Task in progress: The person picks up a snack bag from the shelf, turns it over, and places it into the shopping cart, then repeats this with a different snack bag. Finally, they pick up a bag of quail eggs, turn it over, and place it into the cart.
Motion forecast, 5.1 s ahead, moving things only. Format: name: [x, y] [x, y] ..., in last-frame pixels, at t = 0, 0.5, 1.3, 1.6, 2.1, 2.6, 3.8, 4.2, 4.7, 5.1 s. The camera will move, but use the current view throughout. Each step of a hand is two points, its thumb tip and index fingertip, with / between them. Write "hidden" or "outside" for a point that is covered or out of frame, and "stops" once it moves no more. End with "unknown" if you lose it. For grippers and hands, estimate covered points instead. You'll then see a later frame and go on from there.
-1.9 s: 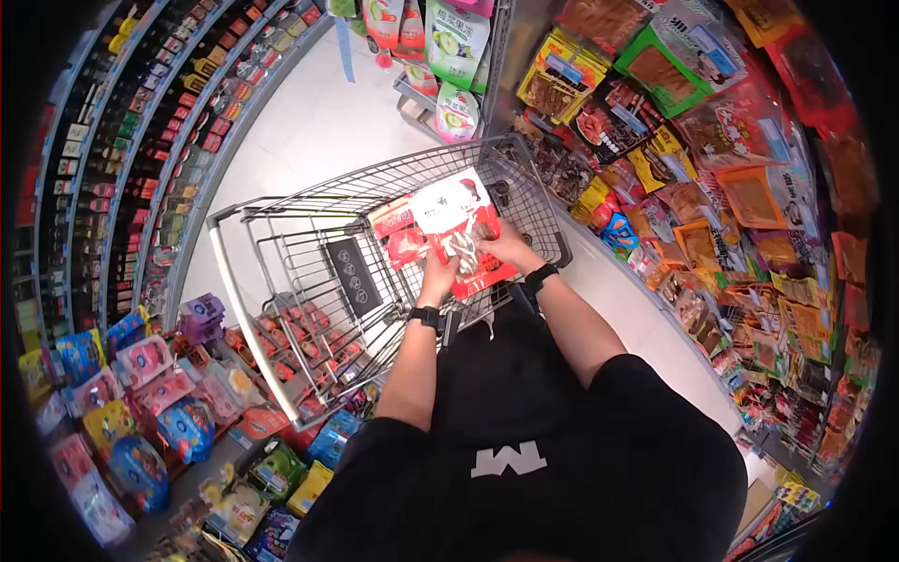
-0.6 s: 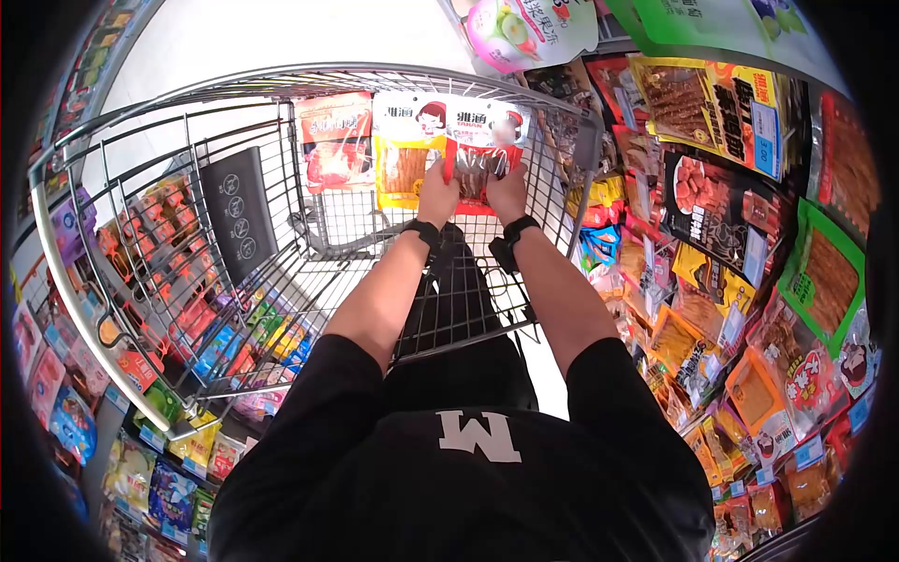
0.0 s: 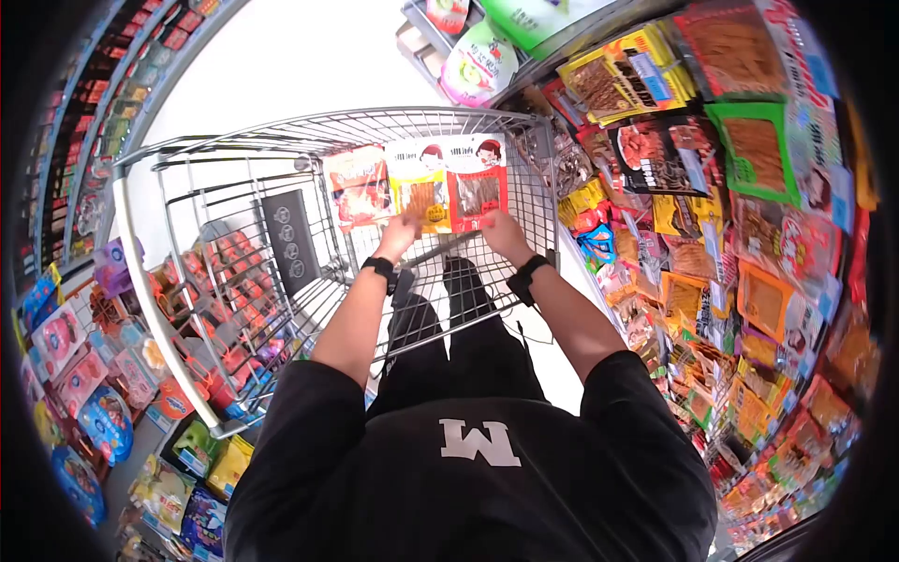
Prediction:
left hand: [416, 216]/[419, 222] [374, 325]/[369, 308] [440, 350]/[421, 330] [448, 342]/[429, 331] [468, 363]/[451, 351] [514, 351]/[497, 334] unknown
right hand: [484, 224]/[487, 217] [523, 341]/[526, 332] [560, 415]/[553, 418] [576, 422]/[572, 425] [585, 421]/[580, 417] [590, 422]/[585, 421] [810, 476]/[823, 461] [832, 427]/[843, 409] [842, 395]/[849, 391] [842, 418]/[846, 403]

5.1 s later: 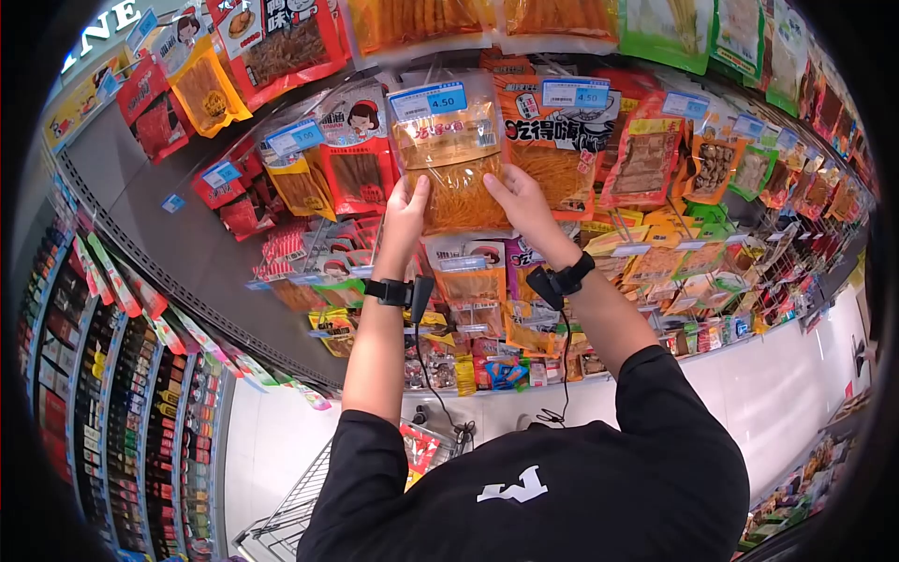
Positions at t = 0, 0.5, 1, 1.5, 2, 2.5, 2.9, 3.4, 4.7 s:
clear bag of orange strips with gold label: [449, 157] [445, 188] [419, 292] [413, 334] [476, 326] [526, 331] [534, 324] [563, 313] [556, 318]
left hand: [426, 178]/[431, 172] [396, 215]/[415, 228] [364, 319]/[398, 317] [364, 372]/[394, 371] [434, 387]/[458, 379] [497, 389]/[509, 376] [506, 386]/[523, 391] [541, 368]/[551, 372] [527, 377]/[546, 382]
right hand: [488, 176]/[484, 170] [491, 202]/[485, 193] [460, 306]/[454, 294] [454, 346]/[446, 333] [533, 335]/[516, 320] [588, 324]/[565, 323] [590, 318]/[570, 322] [613, 311]/[602, 324] [610, 310]/[596, 323]

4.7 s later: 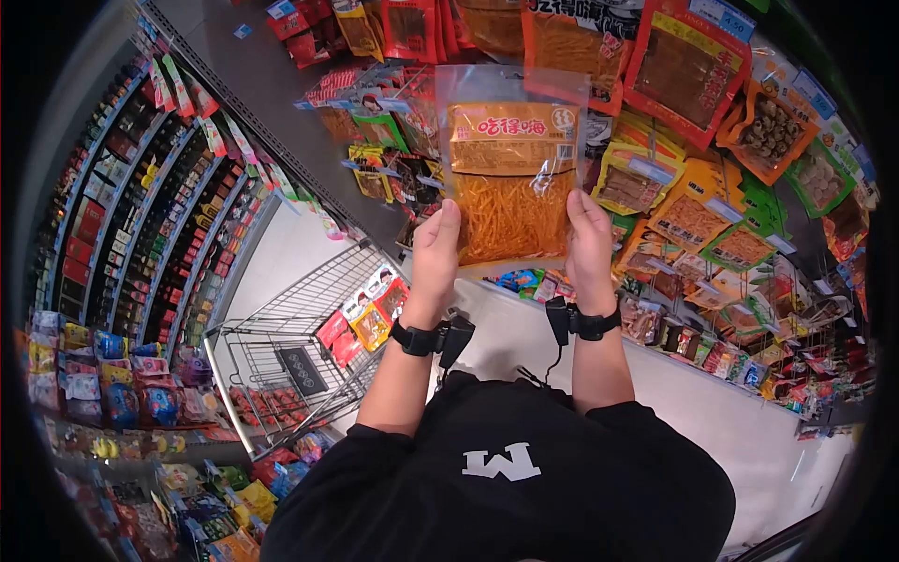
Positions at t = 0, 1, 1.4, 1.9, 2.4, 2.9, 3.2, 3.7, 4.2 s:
clear bag of orange strips with gold label: [511, 169] [314, 233] [254, 271] [195, 319] [189, 342] [189, 325] [192, 332] [192, 336] [179, 336]
left hand: [449, 205]/[475, 227] [277, 285]/[308, 272] [251, 314]/[263, 300] [206, 348]/[212, 337] [202, 375]/[209, 358] [184, 378]/[174, 365] [195, 374]/[209, 367] [190, 376]/[204, 367] [188, 375]/[195, 358]
right hand: [575, 189]/[557, 198] [373, 228]/[365, 231] [296, 263]/[291, 258] [234, 323]/[233, 301] [207, 377]/[201, 348] [207, 335]/[204, 330] [208, 333]/[206, 335] [213, 325]/[223, 336] [212, 339]/[214, 312]

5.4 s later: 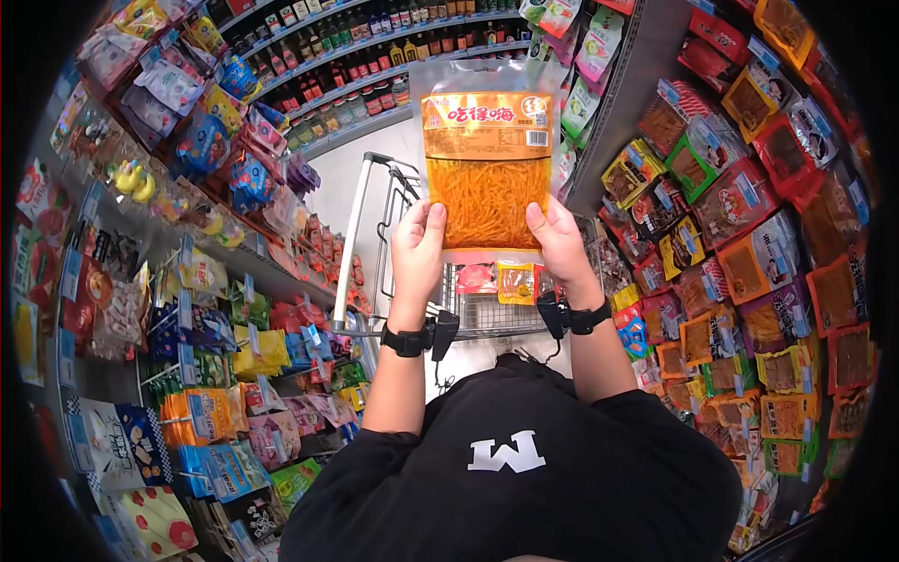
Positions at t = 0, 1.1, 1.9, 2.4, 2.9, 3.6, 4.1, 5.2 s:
clear bag of orange strips with gold label: [487, 160] [499, 150] [481, 239] [475, 263] stops
left hand: [441, 205]/[450, 201] [465, 168]/[470, 166] [470, 249]/[463, 253] [466, 280]/[463, 283] [462, 279]/[453, 276] [460, 279]/[457, 279] [454, 307]/[453, 308] [673, 319]/[670, 308]
right hand: [531, 204]/[513, 186] [525, 168]/[515, 163] [496, 243]/[497, 245] [487, 272]/[493, 274] [481, 276]/[489, 280] [497, 279]/[502, 279] [558, 305]/[559, 308] [706, 405]/[705, 404]

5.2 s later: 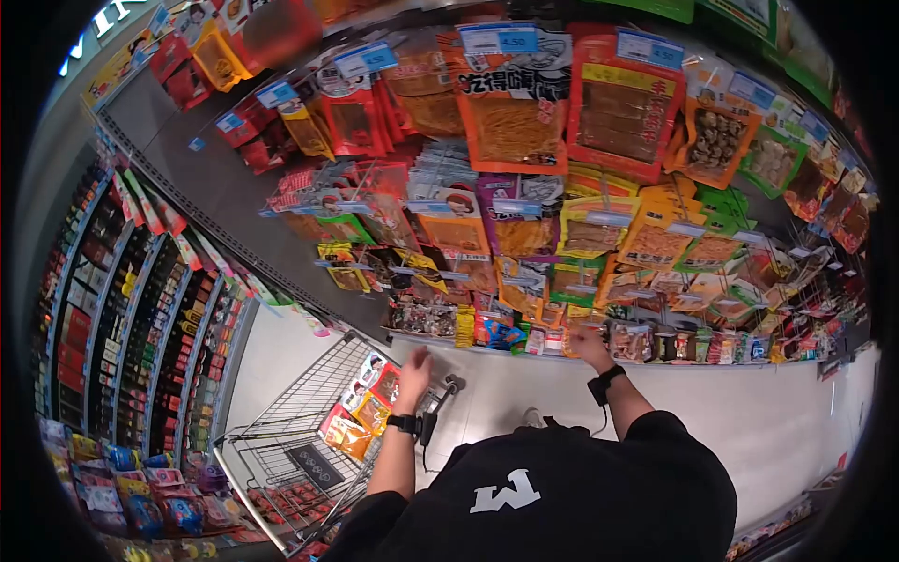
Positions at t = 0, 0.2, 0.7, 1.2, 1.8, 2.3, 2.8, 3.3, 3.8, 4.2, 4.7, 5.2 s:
orange snack bag with black and white cartoon: [514, 101] [514, 101] [514, 101] [511, 105] [515, 119] [493, 156] [431, 214] [287, 293] [208, 407] [204, 440] [205, 425] [205, 412]
left hand: [429, 356]/[424, 348] [445, 299]/[442, 287] [468, 164]/[452, 143] [490, 126]/[475, 114] [467, 139]/[479, 150] [451, 185]/[466, 191] [388, 252]/[406, 244] [257, 340]/[274, 328] [204, 444]/[213, 435] [205, 473]/[212, 463] [208, 461]/[213, 451] [211, 448]/[216, 437]
right hand: [571, 338]/[571, 338] [584, 285]/[583, 276] [571, 164]/[572, 148] [550, 133]/[573, 117] [564, 146]/[564, 143] [555, 185]/[557, 190] [488, 229]/[492, 232] [329, 298]/[335, 296] [228, 400]/[233, 398] [221, 426]/[225, 423] [221, 408]/[225, 405] [219, 395]/[223, 393]

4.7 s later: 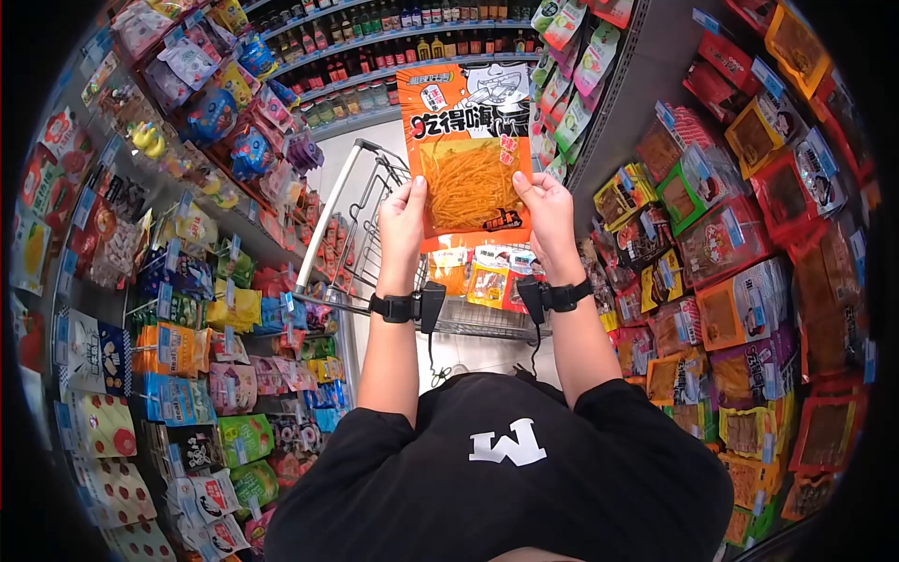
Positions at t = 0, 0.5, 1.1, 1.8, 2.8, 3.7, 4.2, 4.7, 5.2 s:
orange snack bag with black and white cartoon: [468, 155] [490, 149] [486, 155] [498, 155] [511, 148] [508, 155] [515, 184] [506, 201] [514, 192]
left hand: [419, 180]/[435, 180] [447, 179]/[460, 176] [438, 177]/[457, 179] [456, 183]/[468, 171] [456, 171]/[433, 155] [449, 189]/[468, 188] [463, 194]/[468, 196] [452, 183]/[465, 185] [483, 197]/[473, 182]
right hand: [519, 175]/[520, 177] [535, 166]/[536, 169] [531, 166]/[527, 165] [546, 165]/[549, 149] [557, 175]/[531, 169] [554, 174]/[543, 168] [556, 165]/[551, 157] [547, 177]/[538, 170] [556, 172]/[550, 160]

